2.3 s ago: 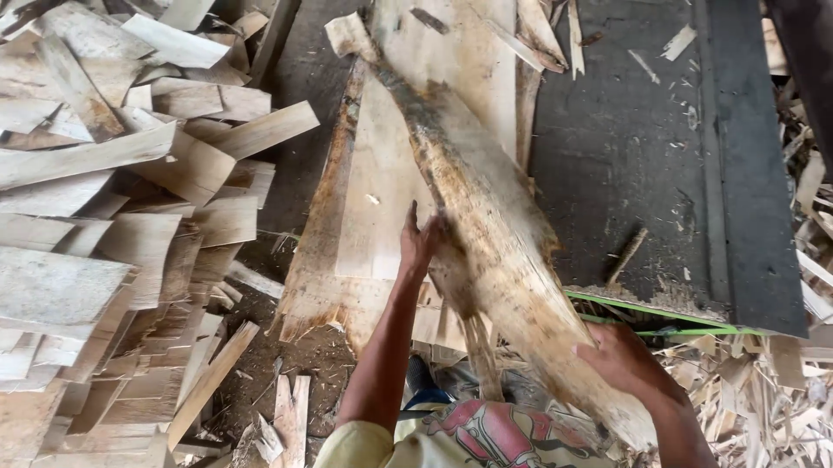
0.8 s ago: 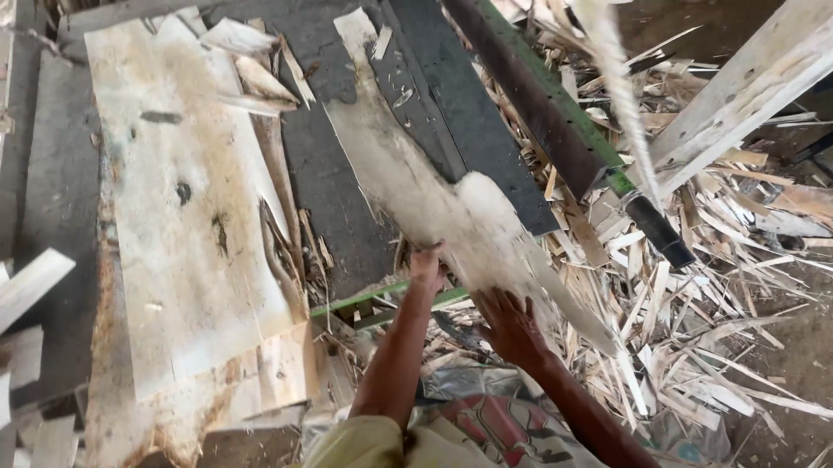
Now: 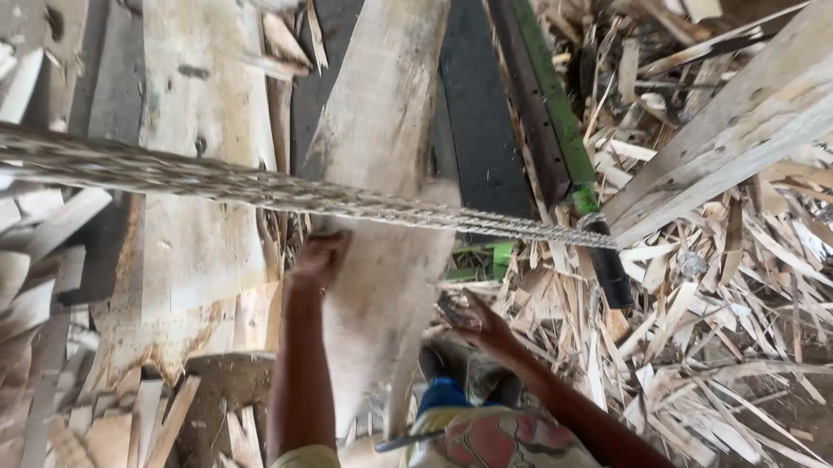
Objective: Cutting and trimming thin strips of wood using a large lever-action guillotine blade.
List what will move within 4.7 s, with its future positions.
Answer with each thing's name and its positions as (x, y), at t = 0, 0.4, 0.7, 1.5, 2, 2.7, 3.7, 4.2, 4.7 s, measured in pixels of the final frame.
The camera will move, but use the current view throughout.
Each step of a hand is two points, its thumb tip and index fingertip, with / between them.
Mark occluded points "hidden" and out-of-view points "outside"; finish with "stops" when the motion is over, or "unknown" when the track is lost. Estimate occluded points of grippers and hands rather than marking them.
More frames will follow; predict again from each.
long bark-stained wood veneer sheet: (380, 182) (333, 247) (337, 253) (287, 222) (272, 238) (306, 202) (334, 199) (325, 207) (317, 196)
green guillotine blade lever with black handle: (549, 117) (549, 117) (549, 117) (526, 114) (520, 112) (523, 142) (523, 148) (526, 132) (525, 138)
left hand: (345, 240)/(340, 225) (292, 264)/(288, 258) (367, 229)/(391, 231) (341, 208)/(349, 206) (325, 213)/(333, 212) (388, 190)/(393, 193) (396, 186)/(398, 188) (391, 186)/(397, 187) (397, 175)/(401, 179)
right hand: (455, 328)/(470, 284) (487, 302)/(491, 288) (489, 289)/(490, 278) (581, 257)/(572, 228) (566, 250)/(570, 210) (560, 273)/(574, 247) (551, 274)/(568, 255) (558, 258)/(575, 237) (559, 265)/(583, 237)

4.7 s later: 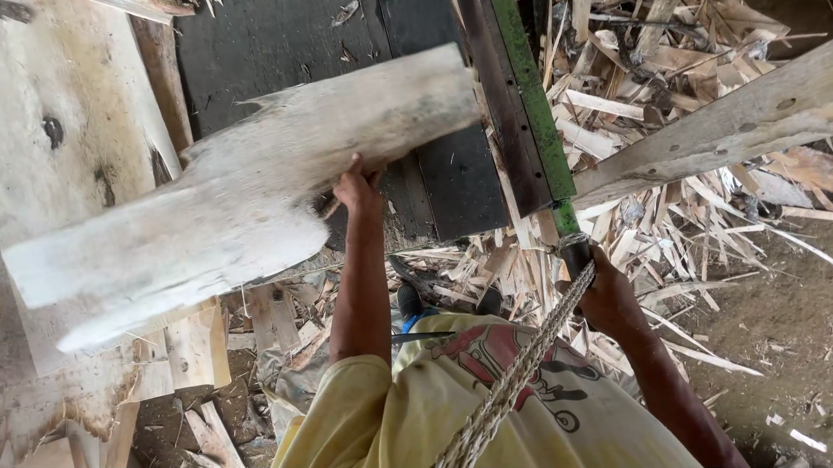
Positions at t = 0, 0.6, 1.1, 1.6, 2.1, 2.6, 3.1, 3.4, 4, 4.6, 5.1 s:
long bark-stained wood veneer sheet: (254, 189) (266, 194) (259, 195) (263, 192) (388, 154) (406, 147) (445, 129) (456, 128) (449, 100) (447, 99) (438, 122)
green guillotine blade lever with black handle: (523, 124) (516, 129) (493, 134) (506, 144) (533, 144) (569, 137) (590, 133) (585, 130) (554, 114) (532, 112) (638, 129)
left hand: (355, 153)/(360, 156) (358, 171)/(337, 161) (258, 324)/(251, 327) (230, 313)/(240, 309) (472, 261)/(477, 247) (403, 241)/(392, 224) (470, 244)/(448, 219) (478, 232)/(451, 203) (477, 189)/(451, 162) (469, 189)/(449, 162) (444, 204)/(421, 178)
right hand: (559, 283)/(584, 247) (561, 287)/(574, 257) (553, 281)/(570, 256) (549, 278)/(567, 254) (550, 281)/(568, 255) (569, 283)/(575, 254) (575, 286)/(582, 256) (580, 292)/(587, 242) (571, 279)/(580, 237) (548, 283)/(556, 257) (574, 278)/(584, 253)

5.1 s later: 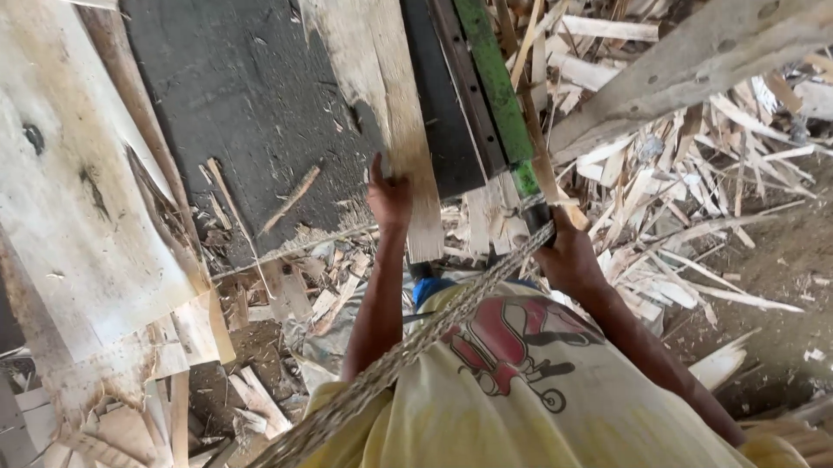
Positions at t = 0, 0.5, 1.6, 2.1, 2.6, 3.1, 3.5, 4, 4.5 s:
long bark-stained wood veneer sheet: (384, 91) (374, 92) (300, 72) (300, 72) (311, 75) (292, 93) (268, 120) (280, 143) (324, 104)
split pale veneer piece with pointed tip: (492, 214) (488, 209) outside (167, 172) (161, 174) stops
green guillotine blade lever with black handle: (489, 97) (343, 109) stops
left hand: (402, 178)/(375, 154) (437, 208)/(405, 175) (425, 153)/(409, 107) (249, 205)/(204, 205) (401, 193)/(387, 176) (388, 139)/(357, 124) (360, 163)/(349, 151) (337, 171)/(333, 168) (355, 153)/(348, 160)
right hand: (528, 243)/(539, 216) (505, 234)/(491, 230) (538, 157)/(544, 150) (534, 163)/(526, 149) (416, 247)/(429, 227) (430, 255)/(414, 224) (464, 243)/(444, 233) (467, 263)/(462, 237) (463, 265)/(464, 241)

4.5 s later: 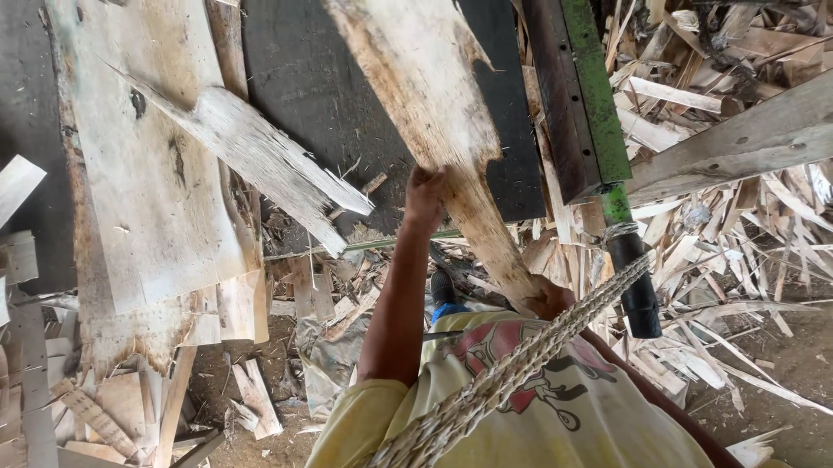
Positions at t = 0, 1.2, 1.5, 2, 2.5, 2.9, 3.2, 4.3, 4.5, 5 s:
long bark-stained wood veneer sheet: (442, 117) (476, 108) (473, 111) (472, 106) (466, 107) (449, 103) (359, 97) (363, 206) (358, 210) (341, 182)
green guillotine blade lever with black handle: (583, 110) (538, 110) (539, 114) (544, 118) (551, 115) (557, 115) (555, 119) (526, 125) (514, 119) (516, 109)
left hand: (443, 168)/(433, 173) (466, 166)/(449, 135) (465, 170)/(447, 136) (464, 168)/(448, 134) (457, 130)/(456, 132) (443, 119)/(437, 116) (379, 113)/(366, 110) (422, 217)/(431, 215) (422, 221)/(430, 221) (408, 215)/(407, 217)
right hand: (521, 297)/(525, 272) (586, 278)/(608, 242) (601, 279)/(621, 239) (571, 271)/(587, 252) (583, 280)/(603, 258) (578, 275)/(601, 248) (578, 274)/(599, 251) (591, 270)/(611, 243) (588, 264)/(607, 244) (583, 258)/(600, 240)

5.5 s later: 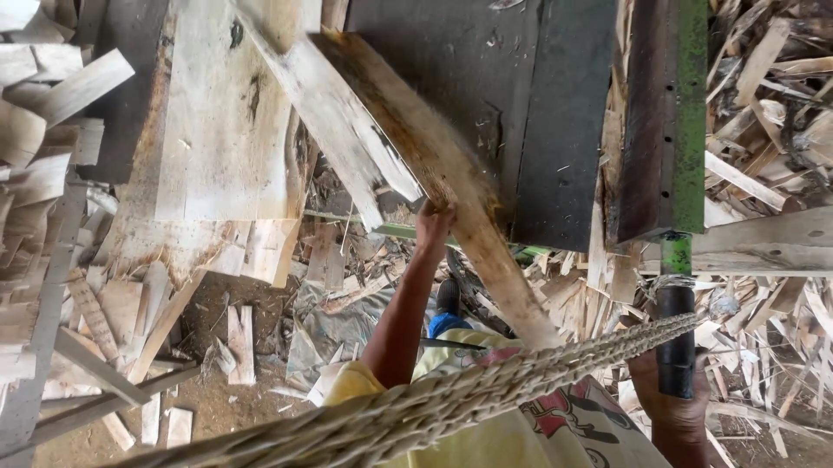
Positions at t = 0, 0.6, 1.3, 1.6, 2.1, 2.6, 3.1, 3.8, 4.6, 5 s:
long bark-stained wood veneer sheet: (436, 162) (404, 95) (423, 144) (422, 148) (388, 99) (421, 117) (427, 121) (376, 142) (352, 182) (363, 197)
green guillotine blade lever with black handle: (670, 140) (666, 142) (642, 149) (641, 150) (633, 157) (636, 157) (618, 178) (639, 187) (607, 160) (607, 160)
left hand: (451, 205)/(448, 202) (422, 52)/(435, 9) (447, 177)/(452, 179) (449, 164)/(455, 173) (446, 135)/(437, 130) (464, 141)/(457, 141) (472, 147)/(466, 148) (423, 174)/(418, 166) (385, 220)/(383, 212) (372, 229)/(374, 223)
right hand: (702, 351)/(658, 302) (686, 336)/(643, 310) (664, 341)/(659, 296) (626, 339)/(647, 310) (618, 334)/(641, 306) (628, 338)/(654, 313) (589, 338)/(608, 328) (621, 343)/(632, 336) (511, 284)/(521, 296) (513, 282)/(513, 277)

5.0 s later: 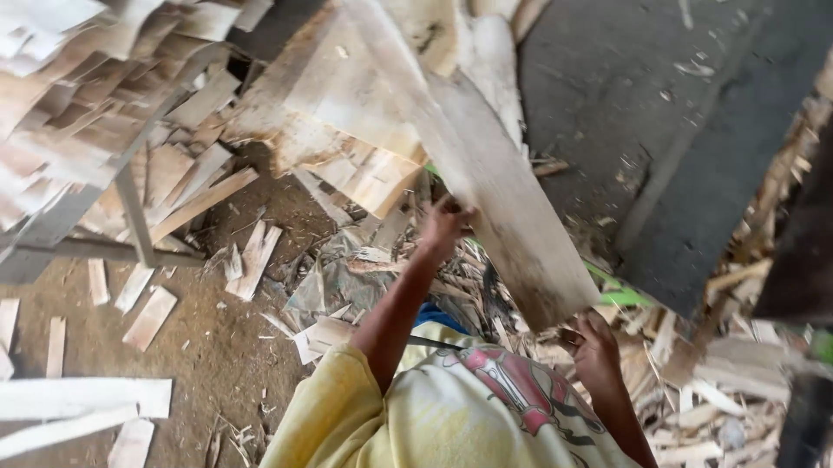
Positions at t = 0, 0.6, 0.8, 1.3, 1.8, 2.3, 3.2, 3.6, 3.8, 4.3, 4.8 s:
long bark-stained wood veneer sheet: (475, 175) outside hidden hidden hidden hidden hidden hidden hidden hidden hidden
split pale veneer piece with pointed tip: (495, 72) (495, 72) (495, 72) (454, 94) (446, 145) (575, 227) (674, 234) (668, 233) (663, 226) (610, 223) (572, 203)
green guillotine blade lever with black handle: (794, 234) (794, 234) (794, 234) (794, 234) (794, 234) (794, 234) (770, 291) (788, 291) (716, 277) (741, 281) (738, 283)
left hand: (472, 208)/(472, 204) (172, 62)/(197, 52) (270, 111)/(278, 107) (358, 160)/(365, 156) (432, 174)/(434, 164) (545, 247)/(543, 232) (640, 272)/(644, 239) (639, 260)/(638, 230) (640, 258)/(644, 230) (562, 241)/(576, 227) (546, 170)/(571, 175)
right hand: (580, 318)/(577, 313) (328, 110)/(333, 87) (329, 137)/(333, 115) (429, 202)/(444, 169) (394, 234)/(415, 215) (553, 343)/(558, 331) (665, 424)/(696, 413) (707, 438)/(722, 416) (632, 398)/(656, 394) (657, 408)/(678, 400) (665, 409)/(693, 399)

